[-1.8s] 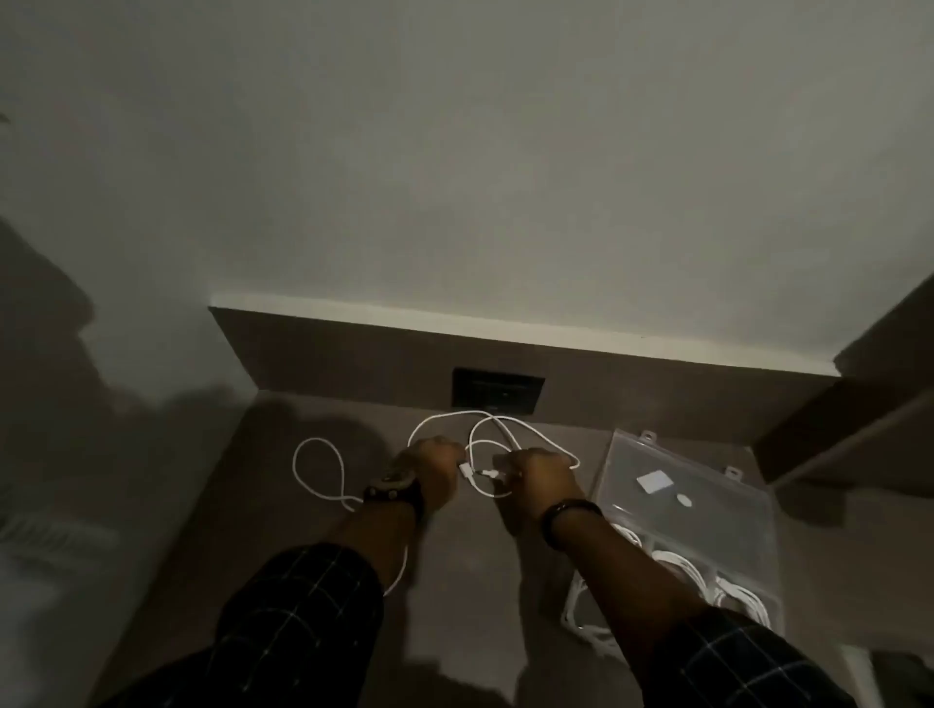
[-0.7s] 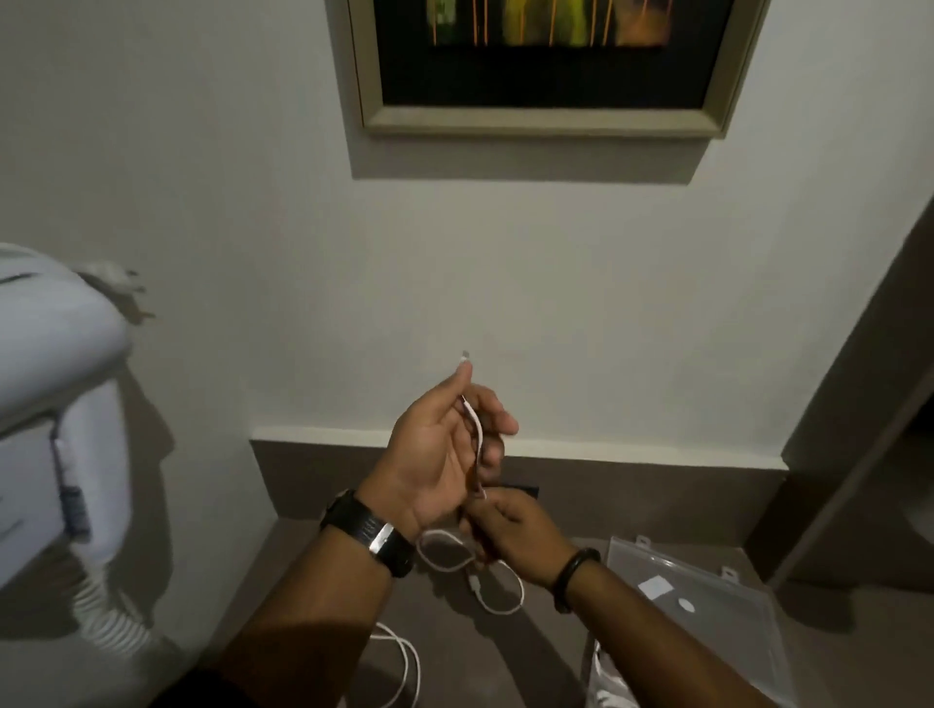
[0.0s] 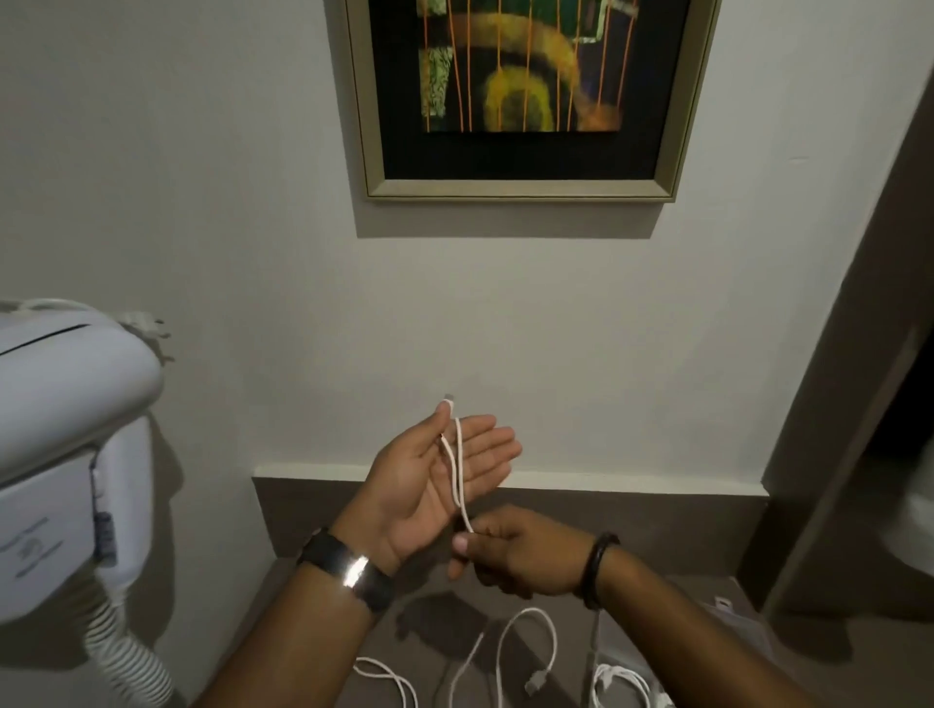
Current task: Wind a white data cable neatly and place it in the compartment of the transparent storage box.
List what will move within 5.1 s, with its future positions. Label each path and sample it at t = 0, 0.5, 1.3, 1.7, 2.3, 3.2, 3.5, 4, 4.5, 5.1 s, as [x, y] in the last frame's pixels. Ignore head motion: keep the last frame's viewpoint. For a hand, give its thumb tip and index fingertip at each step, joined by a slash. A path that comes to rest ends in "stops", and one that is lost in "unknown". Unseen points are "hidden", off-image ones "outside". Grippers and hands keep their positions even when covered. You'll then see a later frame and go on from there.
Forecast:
white data cable: [460, 482] [463, 473] [469, 473] [455, 460] [443, 436] [477, 471] [470, 463] [490, 486] [454, 450] [494, 462]
left hand: [445, 408]/[491, 430] [459, 436]/[482, 458] [464, 431]/[493, 449] [444, 396]/[490, 417] [434, 403]/[465, 422] [473, 421]/[451, 470] [458, 414]/[430, 459] [487, 434]/[460, 473] [416, 390]/[425, 424] [463, 402]/[461, 452]
right hand: [449, 535]/[451, 576] [488, 432]/[507, 446] [497, 406]/[518, 426] [457, 519]/[465, 553] [445, 456]/[467, 487] [499, 475]/[486, 459] [486, 459]/[478, 407] [496, 461]/[501, 453] [469, 554]/[467, 503] [496, 478]/[488, 467]

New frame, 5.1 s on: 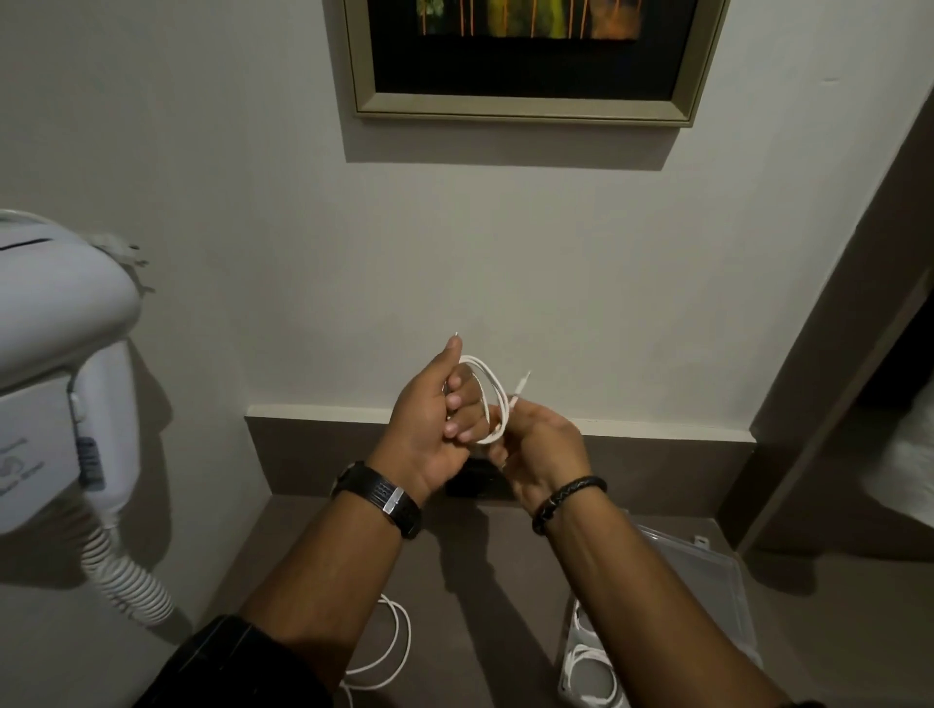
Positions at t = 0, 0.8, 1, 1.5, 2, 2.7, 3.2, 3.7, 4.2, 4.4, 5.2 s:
white data cable: [489, 400] [471, 406] [487, 404] [483, 402] [525, 425] [668, 686] outside [661, 706] stops
left hand: [458, 337]/[455, 387] [465, 343]/[454, 393] [482, 341]/[471, 386] [482, 347]/[475, 382] [516, 364]/[514, 399] [666, 639]/[662, 661] [679, 677]/[674, 671] [664, 689]/[646, 659] [635, 681]/[627, 690] [643, 678]/[627, 686] outside
right hand: [490, 417]/[482, 406] [478, 408]/[461, 419] [489, 401]/[466, 404] [479, 409]/[472, 379] [552, 396]/[557, 387] [695, 663]/[701, 636] [681, 696]/outside [685, 682]/[677, 697] [676, 699]/[674, 701] [678, 701]/[675, 704] outside

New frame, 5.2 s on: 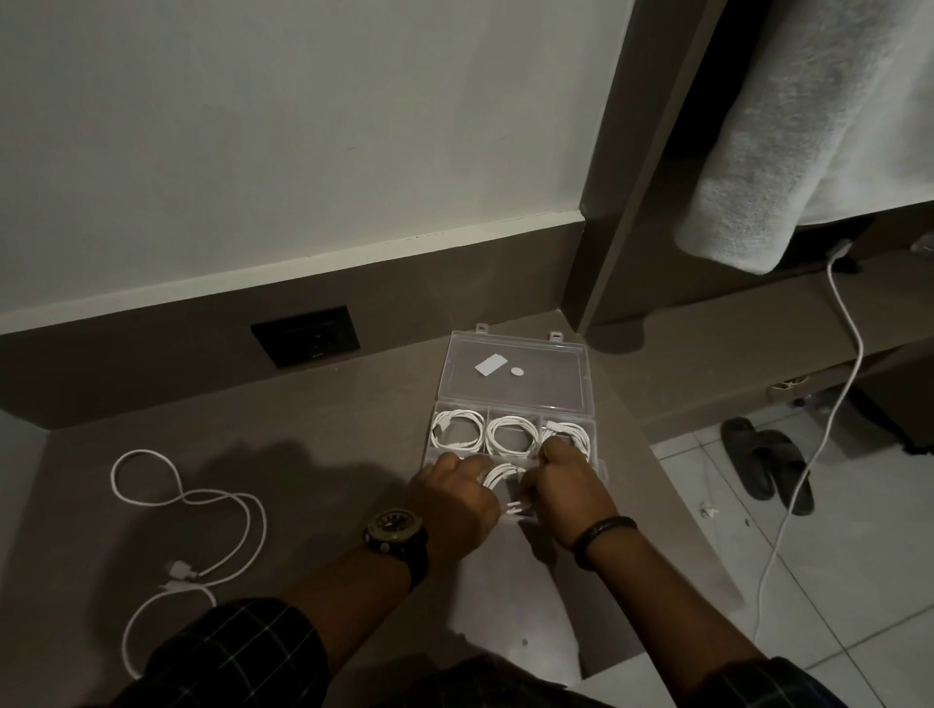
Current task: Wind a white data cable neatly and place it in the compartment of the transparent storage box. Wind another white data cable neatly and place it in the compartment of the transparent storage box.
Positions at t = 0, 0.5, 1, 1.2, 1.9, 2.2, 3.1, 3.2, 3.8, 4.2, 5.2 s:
white data cable: [193, 523] [193, 523] [193, 523] [193, 523] [193, 523] [193, 523] [193, 523] [193, 523] [188, 548] [180, 513] [8, 251]
left hand: [498, 505]/[483, 511] [505, 508]/[482, 477] [505, 496]/[495, 467] [500, 502]/[492, 478] [501, 496]/[484, 477] [499, 503]/[480, 483] [209, 499]/[224, 509] [153, 539]/[163, 539] [205, 567]/[190, 577] [158, 457]/[181, 457] outside/[54, 164]
right hand: [533, 490]/[527, 487] [530, 484]/[528, 475] [539, 493]/[534, 498] [534, 504]/[530, 503] [520, 452]/[529, 497] [515, 482]/[521, 491] [324, 482]/[321, 488] [267, 508]/[271, 518] [239, 518]/[242, 516] [191, 410]/[205, 423] [146, 268]/[117, 293]

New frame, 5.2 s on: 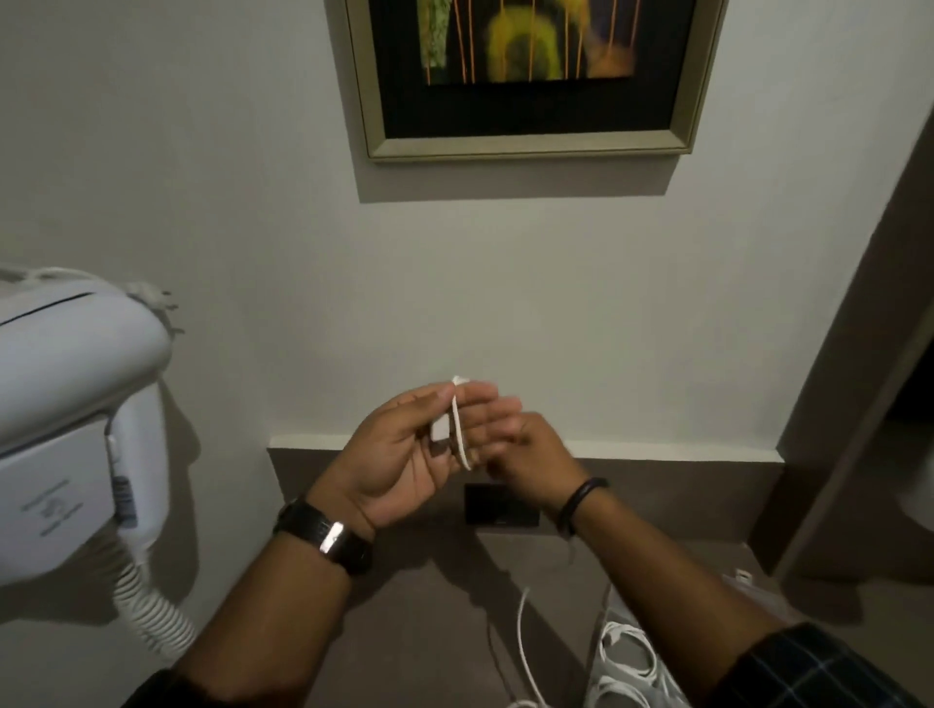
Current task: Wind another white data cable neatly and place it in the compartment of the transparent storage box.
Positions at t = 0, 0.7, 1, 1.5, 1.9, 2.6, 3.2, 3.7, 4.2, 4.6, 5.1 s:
white data cable: [458, 431] [452, 436] [432, 381] [454, 463] [425, 366] [454, 385] [479, 436] [505, 430] [518, 421] [513, 431] [566, 468]
left hand: [456, 389]/[505, 397] [459, 405]/[494, 424] [425, 348]/[455, 349] [461, 433]/[492, 460] [413, 339]/[442, 339] [446, 350]/[480, 359] [481, 396]/[504, 429] [500, 396]/[518, 418] [513, 380]/[528, 374] [511, 390]/[525, 391] [574, 444]/[582, 435]
right hand: [476, 441]/[464, 455] [471, 388]/[477, 392] [436, 437]/[437, 460] [482, 398]/[494, 399] [452, 452]/[449, 464] [448, 443]/[441, 464] [481, 414]/[484, 369] [507, 388]/[505, 377] [534, 373]/[544, 378] [526, 420]/[532, 392] [577, 452]/[589, 473]

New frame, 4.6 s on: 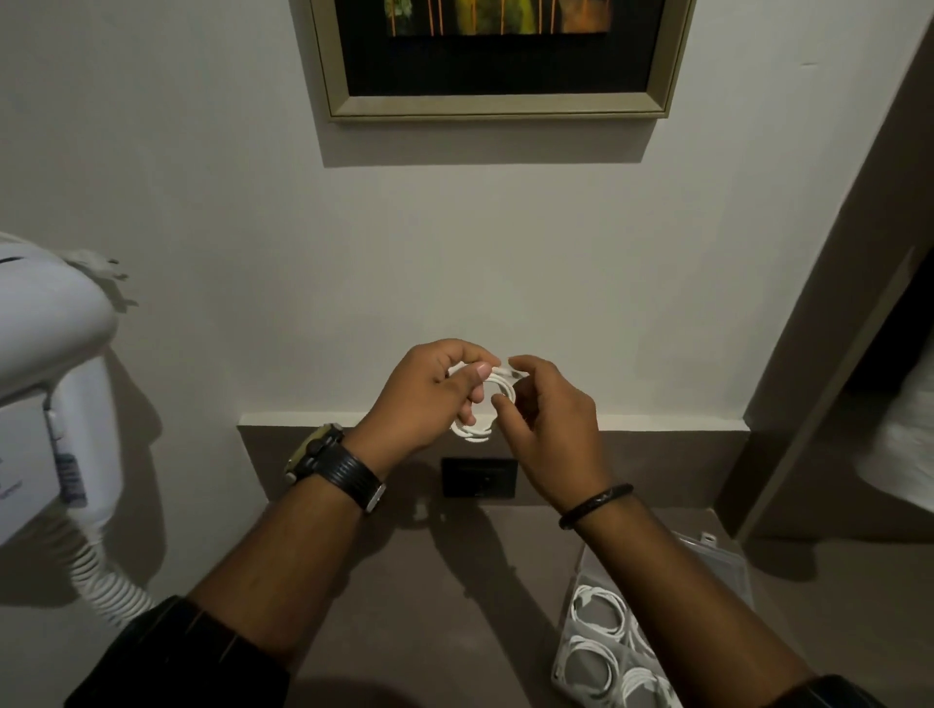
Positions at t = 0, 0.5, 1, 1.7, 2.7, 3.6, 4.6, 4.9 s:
white data cable: [485, 403] [538, 439] [661, 513] outside outside outside outside outside
left hand: [482, 361]/[496, 363] [545, 415]/[554, 406] [663, 483]/[669, 469] [743, 706]/[724, 699] outside [666, 634]/[672, 644] outside outside/[718, 700]
right hand: [497, 391]/[503, 363] [549, 423]/[560, 444] [674, 510]/[670, 473] outside outside [768, 695]/outside outside outside

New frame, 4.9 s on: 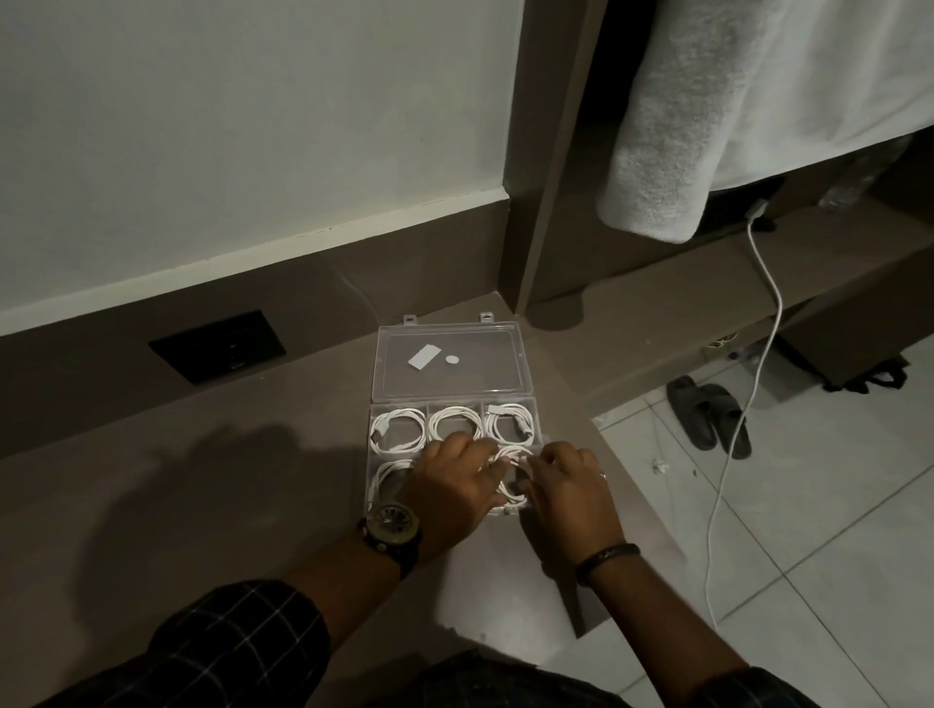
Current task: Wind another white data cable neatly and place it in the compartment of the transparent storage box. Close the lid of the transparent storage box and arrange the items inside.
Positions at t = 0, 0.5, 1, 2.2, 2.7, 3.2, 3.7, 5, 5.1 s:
transparent storage box with hinged lid: [452, 412] [452, 412] [452, 412] [452, 415] [450, 464] [444, 467] [443, 469] [446, 458] [447, 459]
left hand: [502, 497]/[499, 462] [506, 483]/[497, 475] [514, 482]/[502, 471] [361, 369]/[355, 377] [385, 461]/[385, 467] [393, 510]/[383, 464] [339, 563]/[373, 496] [392, 528]/[379, 492] [391, 528]/[380, 492]
right hand: [525, 487]/[530, 480] [521, 482]/[534, 467] [536, 484]/[539, 482] [529, 394]/[525, 382] [551, 434]/[533, 439] [529, 480]/[530, 506] [516, 503]/[517, 480] [508, 528]/[519, 495] [513, 524]/[521, 496]

